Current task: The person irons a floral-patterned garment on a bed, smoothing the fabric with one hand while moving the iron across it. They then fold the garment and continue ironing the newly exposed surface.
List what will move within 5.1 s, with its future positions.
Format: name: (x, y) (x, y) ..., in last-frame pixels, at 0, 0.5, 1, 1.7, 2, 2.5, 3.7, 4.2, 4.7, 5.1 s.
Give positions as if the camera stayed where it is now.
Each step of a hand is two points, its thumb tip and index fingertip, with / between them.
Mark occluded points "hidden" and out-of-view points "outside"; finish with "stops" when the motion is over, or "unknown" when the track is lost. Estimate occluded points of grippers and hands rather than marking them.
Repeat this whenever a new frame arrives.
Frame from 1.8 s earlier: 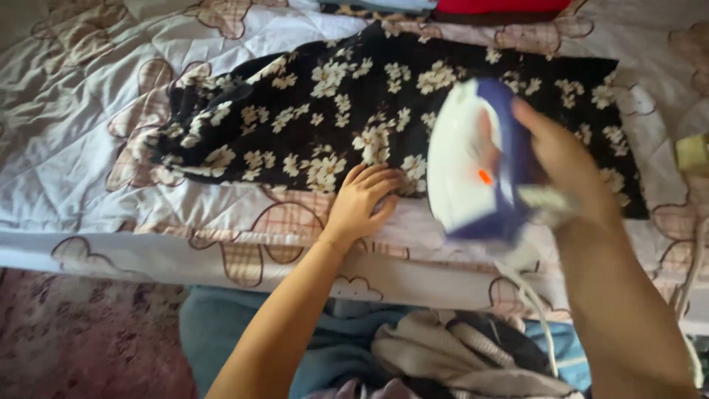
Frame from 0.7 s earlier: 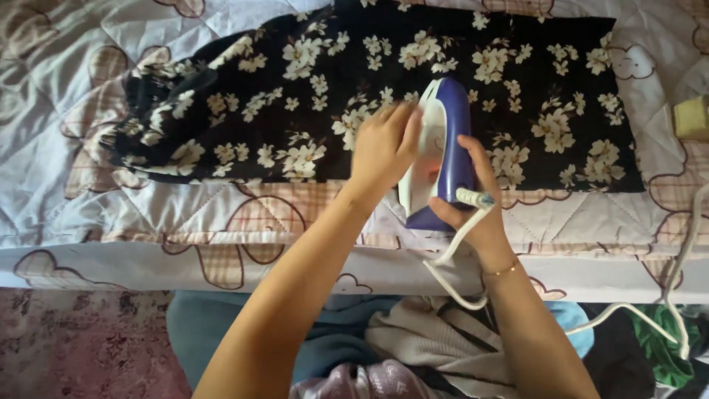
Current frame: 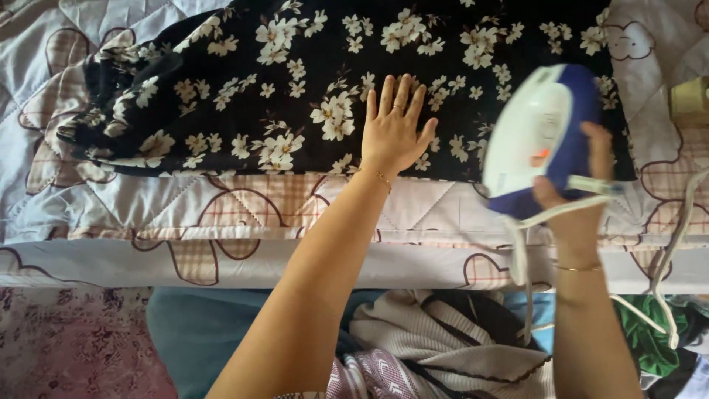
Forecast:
white and purple iron: (542, 142) (586, 152) (433, 138) (415, 51) (479, 42) (584, 46) (594, 50) (576, 92) (542, 167) (516, 66)
left hand: (433, 119)/(418, 83) (408, 117)/(398, 82) (278, 121)/(264, 91) (270, 124)/(258, 91) (266, 124)/(255, 91) (265, 124)/(255, 91) (267, 122)/(255, 90) stops
right hand: (529, 179)/(574, 132) (591, 198)/(640, 150) (451, 192)/(462, 122) (413, 68)/(437, 10) (477, 62)/(502, 7) (586, 66)/(628, 18) (603, 75)/(642, 23) (589, 121)/(627, 70) (559, 216)/(594, 152) (530, 94)/(560, 36)

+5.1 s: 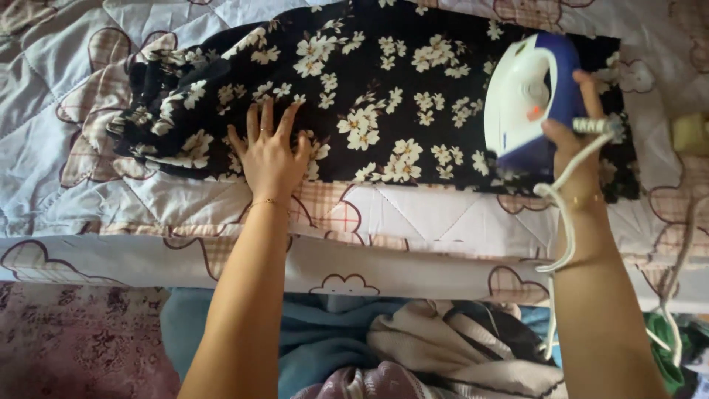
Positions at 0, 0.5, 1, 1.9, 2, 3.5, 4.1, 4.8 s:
white and purple iron: (534, 102) (519, 68) (500, 153) (473, 64) (471, 62) (406, 60) (394, 143) (376, 70)
right hand: (546, 129)/(574, 80) (528, 85)/(554, 40) (513, 194)/(541, 137) (478, 75)/(505, 29) (475, 73)/(503, 27) (405, 71)/(421, 24) (397, 190)/(416, 126) (374, 85)/(391, 34)

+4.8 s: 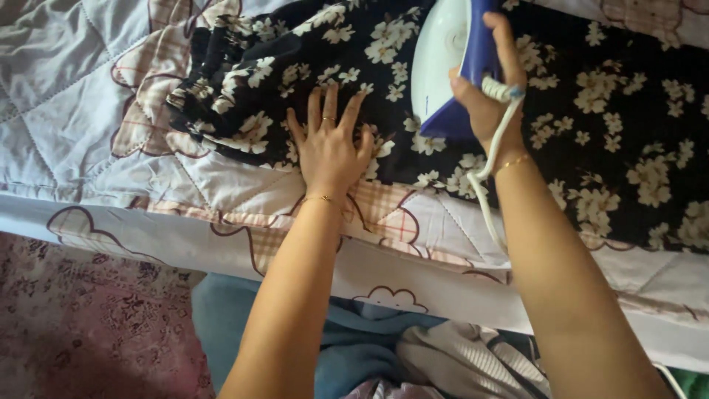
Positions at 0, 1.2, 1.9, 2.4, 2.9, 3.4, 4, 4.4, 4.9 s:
white and purple iron: (456, 64) (492, 147) outside (651, 210) (460, 181) (437, 154) (631, 173) outside (590, 195)
right hand: (453, 82)/(482, 25) (484, 191)/(513, 137) outside (679, 271)/outside (467, 250)/(487, 177) (435, 213)/(460, 137) (623, 215)/(680, 166) outside (602, 259)/(652, 196)

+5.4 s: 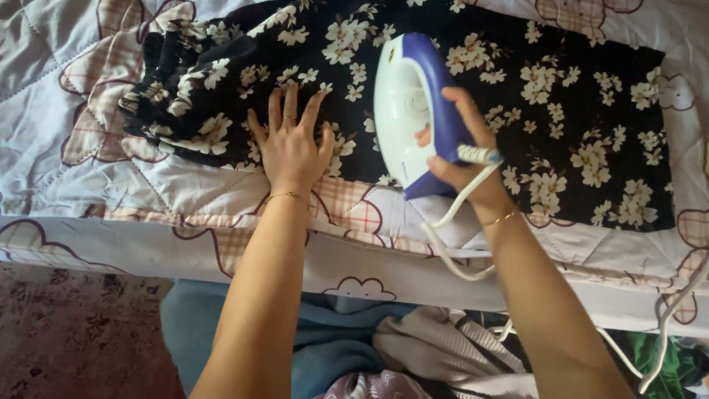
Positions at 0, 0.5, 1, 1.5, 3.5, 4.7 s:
white and purple iron: (420, 116) (548, 88) (648, 112) hidden (651, 255) (442, 142)
right hand: (430, 164)/(442, 97) (551, 120)/(580, 73) (646, 145)/(660, 114) unknown

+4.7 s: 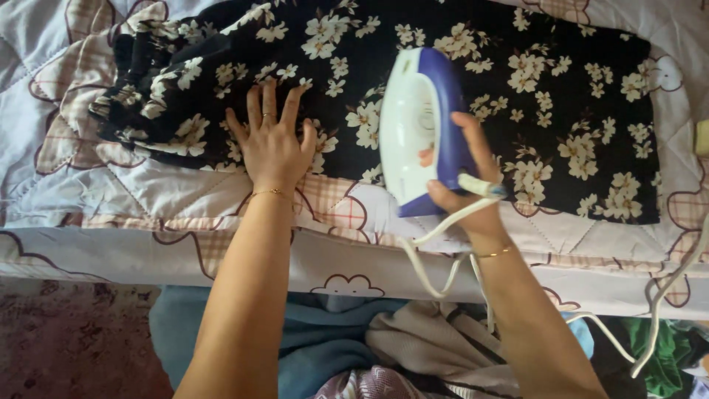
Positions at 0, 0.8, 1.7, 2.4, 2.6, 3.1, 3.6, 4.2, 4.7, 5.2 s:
white and purple iron: (424, 133) (605, 176) (454, 168) (408, 34) (404, 40) (410, 124) (427, 112) (490, 62) (629, 88) (549, 121)
right hand: (428, 184)/(452, 116) (607, 211)/(653, 177) (461, 229)/(487, 157) (406, 45)/outside (401, 51)/outside (406, 173)/(435, 101) (424, 157)/(452, 92) (495, 91)/(521, 34) (636, 114)/(644, 87) (564, 155)/(592, 106)

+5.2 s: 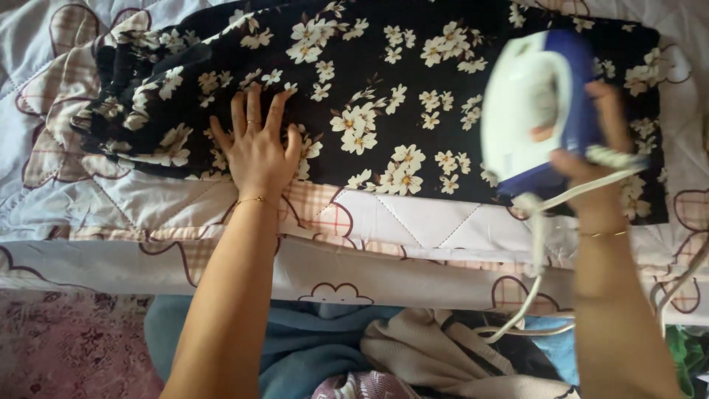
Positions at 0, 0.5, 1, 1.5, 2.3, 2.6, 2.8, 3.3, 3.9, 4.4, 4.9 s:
white and purple iron: (539, 116) (383, 149) (487, 153) (649, 188) (458, 180) (382, 160) (365, 128) (373, 44) (404, 68) (572, 72) (651, 98)
right hand: (557, 152)/(586, 98) (380, 211)/(399, 133) (488, 196)/(525, 143) (659, 227)/(666, 202) (472, 246)/(500, 170) (386, 224)/(403, 148) (368, 184)/(385, 110) (366, 65)/outside (412, 99)/(432, 30) (584, 110)/(615, 51) (657, 144)/(701, 88)

